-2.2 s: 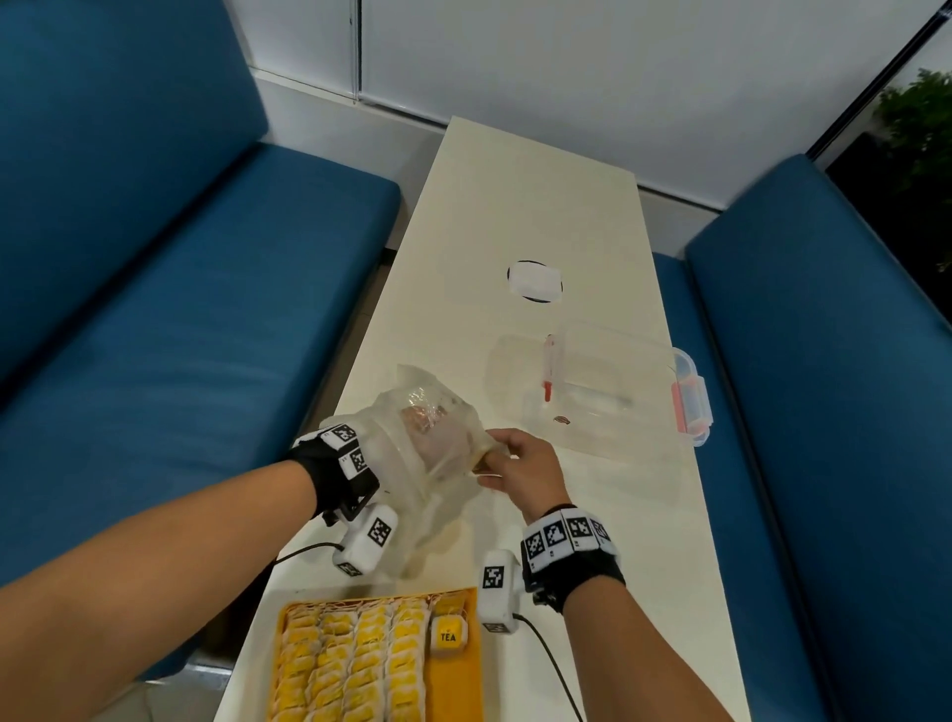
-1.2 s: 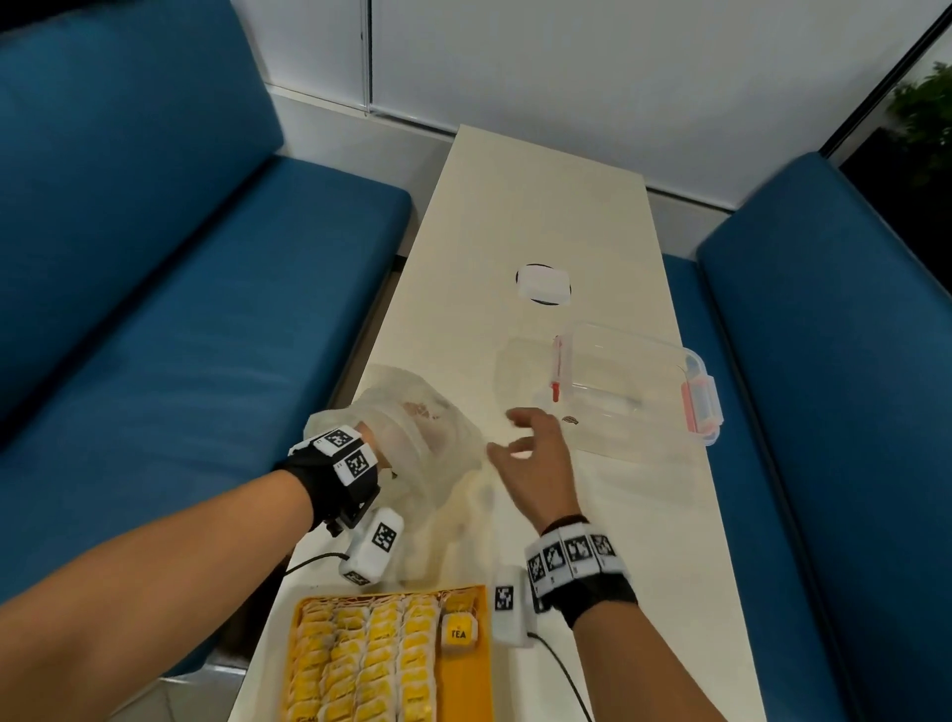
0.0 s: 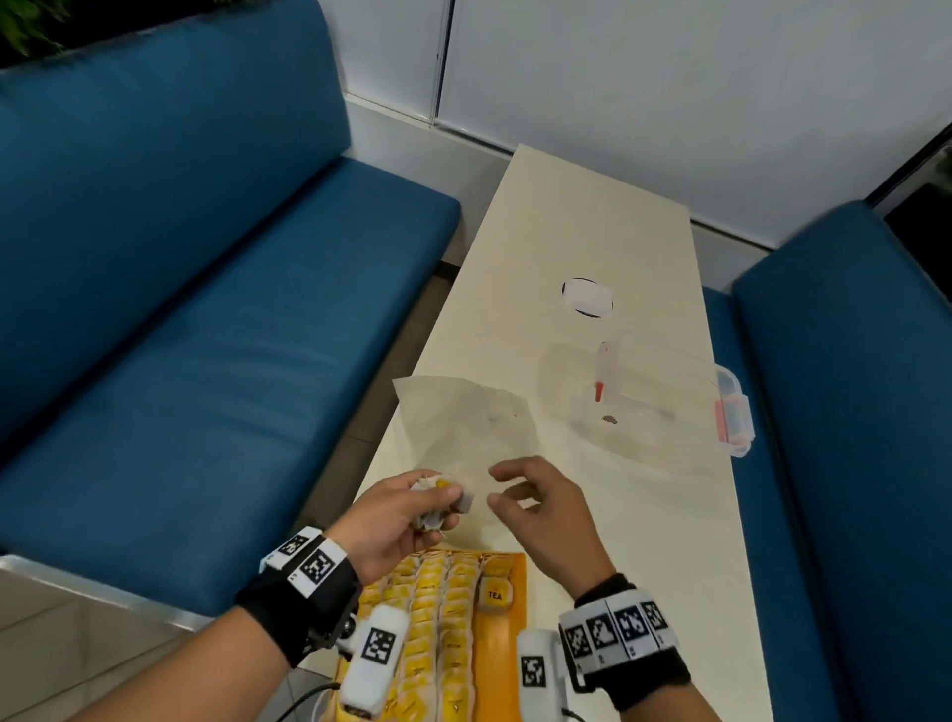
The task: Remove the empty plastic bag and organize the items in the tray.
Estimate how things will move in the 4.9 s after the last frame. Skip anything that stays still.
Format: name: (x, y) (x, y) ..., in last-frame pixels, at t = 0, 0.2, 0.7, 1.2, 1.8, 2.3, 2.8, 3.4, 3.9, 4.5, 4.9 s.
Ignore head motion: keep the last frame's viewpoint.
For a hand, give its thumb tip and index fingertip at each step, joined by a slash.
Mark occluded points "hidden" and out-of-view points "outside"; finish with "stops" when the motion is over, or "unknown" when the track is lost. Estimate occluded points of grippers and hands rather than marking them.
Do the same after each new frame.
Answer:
clear plastic bag: (467, 429) (467, 429) (469, 435) (459, 438) (477, 430) (477, 430) (486, 422) (477, 429) stops
bunch of tea bags: (442, 499) (438, 505) (405, 479) hidden hidden hidden (459, 412) (440, 492) (434, 491) (412, 465) (396, 518)
yellow-tagged tea bag: hidden hidden hidden hidden hidden hidden hidden hidden hidden (480, 492) (500, 531)
left hand: (459, 489)/(460, 487) (459, 506)/(457, 501) (445, 464)/(422, 453) (477, 461)/(479, 445) (480, 454)/(481, 448) (492, 438)/(487, 440) (478, 418)/(470, 426) (456, 462)/(467, 463) (457, 473)/(467, 486) (446, 456)/(457, 459) (424, 512)/(437, 512)
right hand: (495, 495)/(490, 478) (501, 496)/(516, 464) (505, 401)/(506, 384) (496, 422)/(482, 419) (507, 423)/(493, 424) (512, 424)/(503, 428) (522, 412)/(511, 389) (470, 451)/(475, 469) (503, 482)/(472, 448) (477, 498)/(475, 494) (520, 532)/(520, 533)

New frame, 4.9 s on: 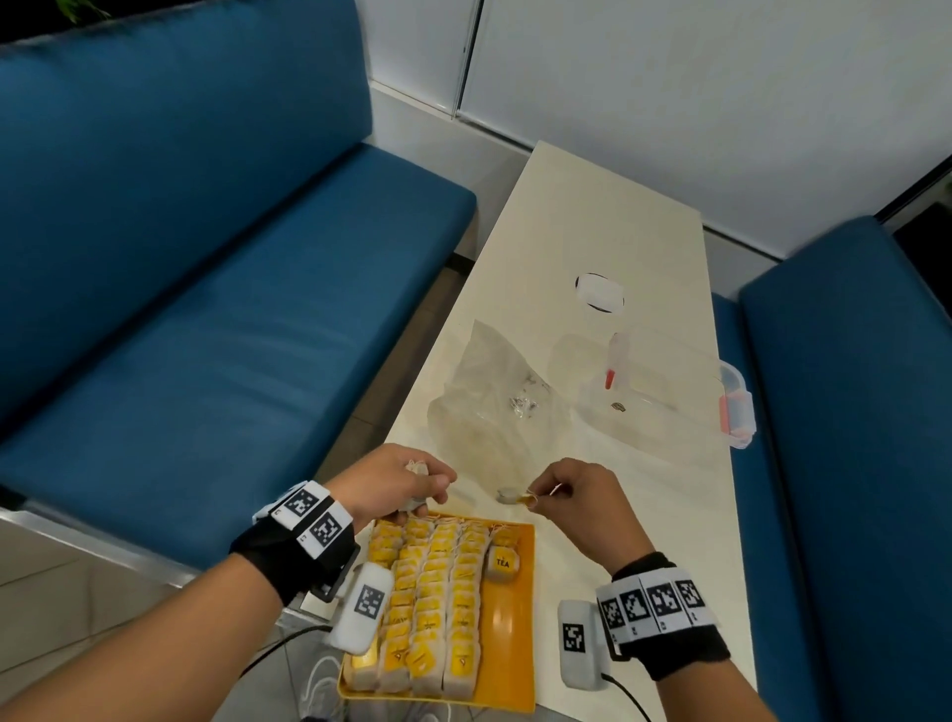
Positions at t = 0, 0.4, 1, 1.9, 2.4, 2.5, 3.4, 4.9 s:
bunch of tea bags: (416, 481) (424, 503) (422, 501) (424, 504) (441, 512) (439, 513) (442, 492) (429, 521)
yellow-tagged tea bag: (515, 497) (508, 603) (499, 578) (495, 583) (495, 583) (495, 583) (495, 583) hidden
yellow-tagged tea bag: hidden hidden hidden hidden hidden (466, 494) (480, 497) (500, 589)
left hand: (444, 477)/(455, 478) (445, 502)/(450, 488) (442, 501)/(450, 492) (443, 453)/(459, 487) (458, 476)/(470, 485) (457, 483)/(465, 484) (471, 511)/(473, 492) (455, 486)/(456, 494)
right hand: (532, 501)/(533, 501) (518, 585)/(503, 588) (509, 556)/(511, 563) (485, 522)/(492, 516) (449, 508)/(453, 479) (456, 509)/(458, 479) (494, 492)/(491, 491) (502, 556)/(504, 553)

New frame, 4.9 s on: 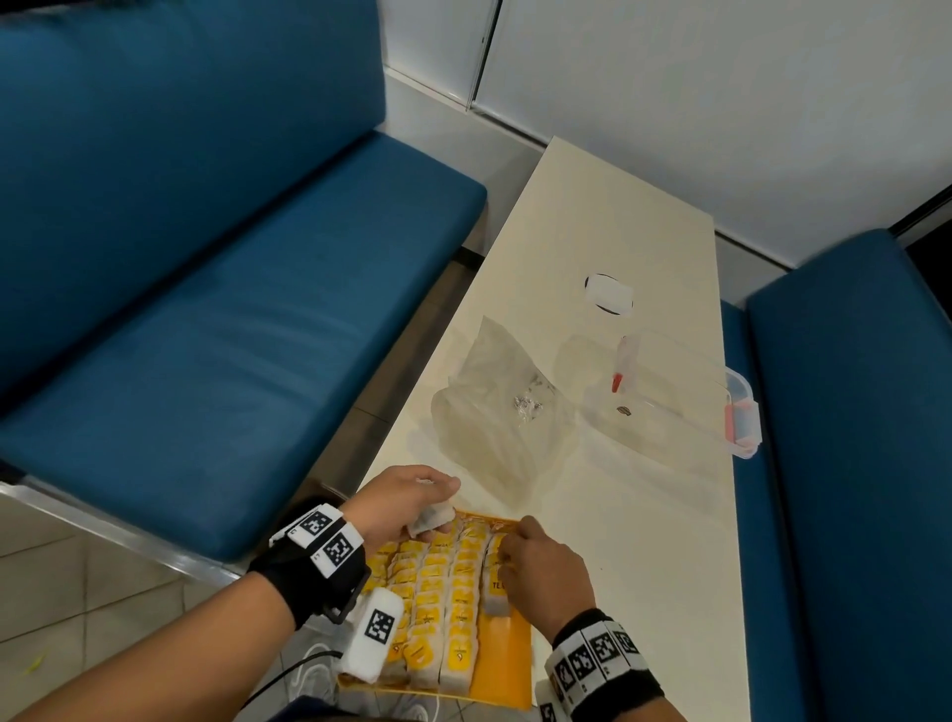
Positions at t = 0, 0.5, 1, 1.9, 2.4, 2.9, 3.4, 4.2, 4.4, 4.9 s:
bunch of tea bags: (431, 517) (443, 514) (424, 504) (449, 522) (436, 521) (436, 519) (441, 516) (424, 491) (412, 466) hidden
yellow-tagged tea bag: hidden hidden (480, 513) (487, 533) (493, 635) (493, 603) stops
yellow-tagged tea bag: hidden hidden hidden hidden hidden hidden hidden (464, 476) (481, 446) (508, 466)
left hand: (458, 483)/(459, 491) (454, 471)/(475, 487) (433, 473)/(456, 480) (479, 538)/(481, 510) (455, 530)/(457, 498) (457, 529)/(460, 500) (453, 475)/(472, 494) (435, 459)/(464, 475) (425, 435)/(450, 446) (425, 444)/(448, 450)
right hand: (502, 555)/(503, 552) (475, 518)/(459, 497) (497, 510)/(490, 509) (513, 530)/(501, 531) (513, 613)/(499, 615) (508, 580)/(500, 577) (490, 532)/(484, 515) (483, 478)/(475, 467) (498, 441)/(480, 434) (535, 457)/(520, 450)

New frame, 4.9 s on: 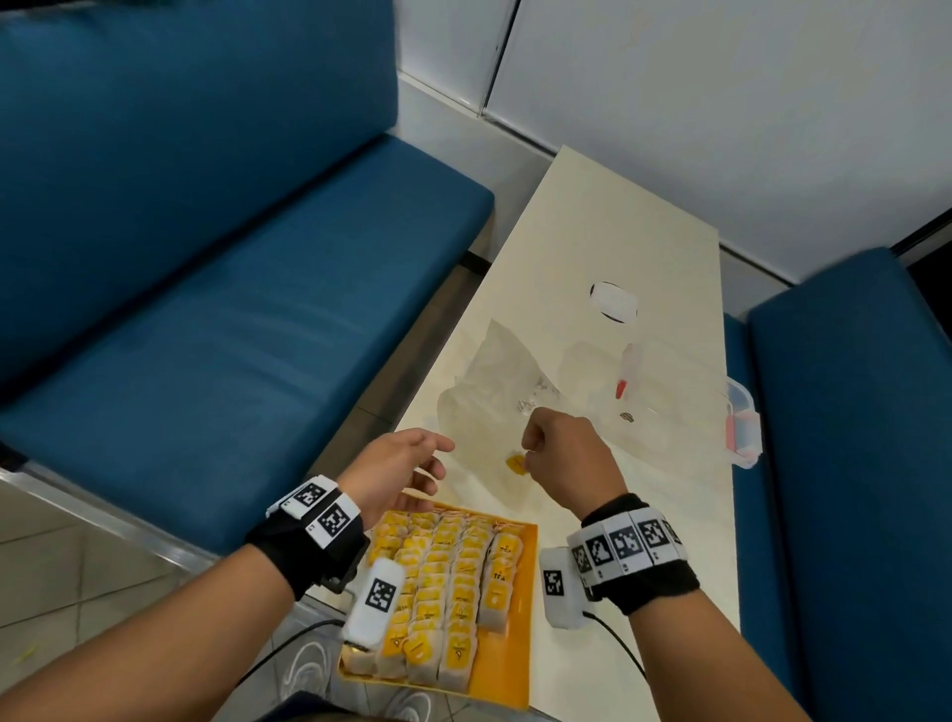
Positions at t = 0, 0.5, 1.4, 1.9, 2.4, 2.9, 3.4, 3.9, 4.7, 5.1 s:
yellow-tagged tea bag: (516, 464) (488, 471) (492, 638) (494, 618) (498, 620) (498, 620) (498, 620) (498, 620) hidden hidden
yellow-tagged tea bag: hidden hidden hidden hidden hidden (487, 500) (503, 513) (494, 512) (498, 657) (496, 641)
left hand: (432, 441)/(455, 448) (494, 482)/(479, 492) (461, 508)/(456, 488) (461, 454)/(463, 488) (498, 467)/(506, 449) (476, 509)/(477, 508) (457, 503)/(459, 469) (491, 519)/(489, 512) (397, 520)/(396, 481) (396, 520)/(388, 485)
right hand: (541, 457)/(526, 450) (506, 457)/(494, 449) (508, 623)/(498, 625) (506, 586)/(494, 582) (487, 506)/(479, 493) (498, 490)/(492, 479) (506, 507)/(503, 506) (503, 508)/(499, 508) (506, 639)/(499, 642) (500, 597)/(492, 592)

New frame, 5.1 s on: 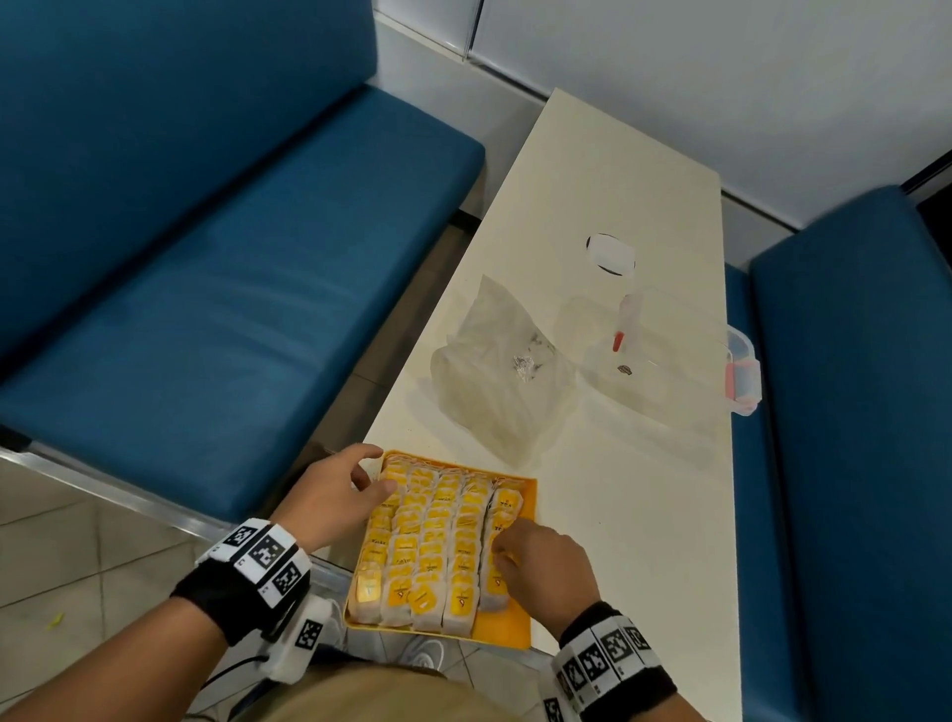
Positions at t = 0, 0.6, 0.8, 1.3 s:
clear plastic bag: (501, 371) (501, 371) (501, 371) (492, 354)
orange tray of tea bags: (445, 551) (518, 546) (549, 544) (544, 549)
yellow-tagged tea bag: (495, 590) (587, 592) (587, 592) hidden
left hand: (393, 480)/(384, 446) (457, 497)/(462, 461) (491, 491)/(495, 462) (445, 347)/(443, 347)
right hand: (500, 549)/(493, 544) (595, 548)/(599, 530) (624, 552)/(627, 536) (506, 375)/(514, 365)

